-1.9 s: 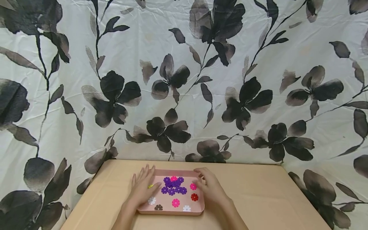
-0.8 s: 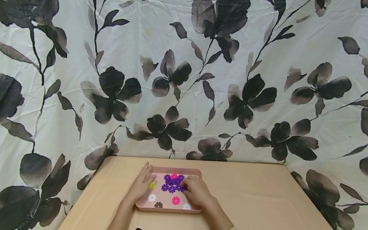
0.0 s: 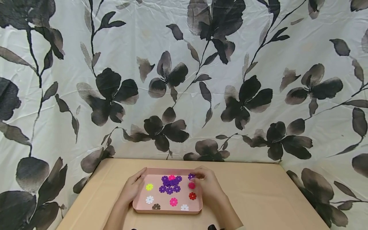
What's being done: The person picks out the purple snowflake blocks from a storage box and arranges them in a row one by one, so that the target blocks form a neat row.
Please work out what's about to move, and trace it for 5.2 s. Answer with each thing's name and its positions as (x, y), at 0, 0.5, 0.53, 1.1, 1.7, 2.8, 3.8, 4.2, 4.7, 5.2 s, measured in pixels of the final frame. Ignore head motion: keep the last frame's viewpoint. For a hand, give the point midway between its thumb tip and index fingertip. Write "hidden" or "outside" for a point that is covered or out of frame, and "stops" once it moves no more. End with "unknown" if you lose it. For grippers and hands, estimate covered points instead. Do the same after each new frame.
purple snowflake block: (191, 176) (202, 173) (202, 173) (205, 182) (205, 185) stops
right hand: (189, 178) (202, 174) (202, 175) (204, 183) (205, 187) (205, 177) (178, 178) (174, 187) (173, 191) (173, 193)

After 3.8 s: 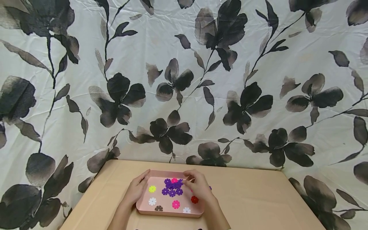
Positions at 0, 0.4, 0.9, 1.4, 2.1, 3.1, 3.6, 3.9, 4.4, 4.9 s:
purple snowflake block: (179, 192) (179, 192) (178, 191) (179, 190) (188, 180) (208, 180) (213, 185) (215, 187) stops
right hand: (181, 179) (178, 188) (177, 192) (176, 194) (186, 182) (207, 181) (212, 186) (214, 189) (214, 190) (212, 173)

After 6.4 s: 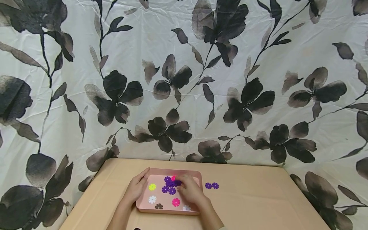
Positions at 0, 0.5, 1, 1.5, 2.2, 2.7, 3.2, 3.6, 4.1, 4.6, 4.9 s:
purple snowflake block: (178, 183) (179, 187) (179, 189) (180, 189) (189, 181) (203, 175) (214, 176) (220, 181) (223, 185) stops
right hand: (175, 184) (177, 190) (175, 193) (175, 195) (185, 182) (202, 176) (213, 178) (220, 183) (222, 187) (222, 188) (222, 185)

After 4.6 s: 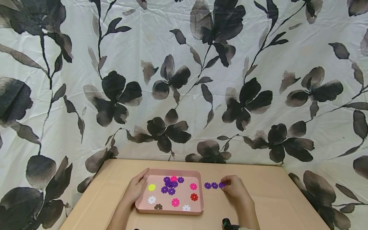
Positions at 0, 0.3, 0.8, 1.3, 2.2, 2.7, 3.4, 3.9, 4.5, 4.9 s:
purple snowflake block: (174, 184) (174, 184) (174, 184) (174, 184) (174, 184) (175, 186) (177, 190) (181, 186) (196, 176) (204, 173)
right hand: (221, 187) (221, 184) (208, 173) (193, 176) (173, 185) (172, 188) (175, 193) (178, 187) (194, 177) (203, 175)

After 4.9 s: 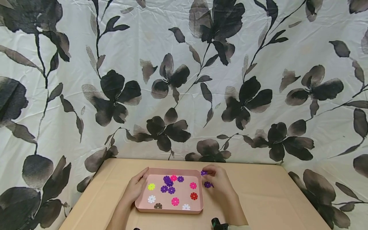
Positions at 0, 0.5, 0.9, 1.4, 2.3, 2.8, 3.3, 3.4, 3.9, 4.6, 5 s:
purple snowflake block: (204, 172) (220, 175) (228, 180) (229, 184) stops
purple snowflake block: (180, 179) (180, 179) (180, 179) (180, 179) (180, 179) (180, 179) (180, 179) (180, 179) (180, 179) (182, 186) (182, 186)
right hand: (203, 174) (218, 177) (227, 182) (229, 186) (213, 169) (190, 174) (182, 178) (180, 178) (178, 181) (180, 188) (179, 189)

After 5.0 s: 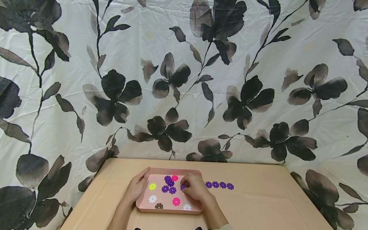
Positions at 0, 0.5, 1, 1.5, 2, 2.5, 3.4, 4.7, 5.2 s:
purple snowflake block: (183, 187) (186, 182) (197, 175) (208, 171) (221, 174) (233, 178) (237, 186) stops
right hand: (180, 189) (181, 183) (193, 177) (205, 173) (218, 175) (232, 179) (237, 187) (191, 171) (176, 179)

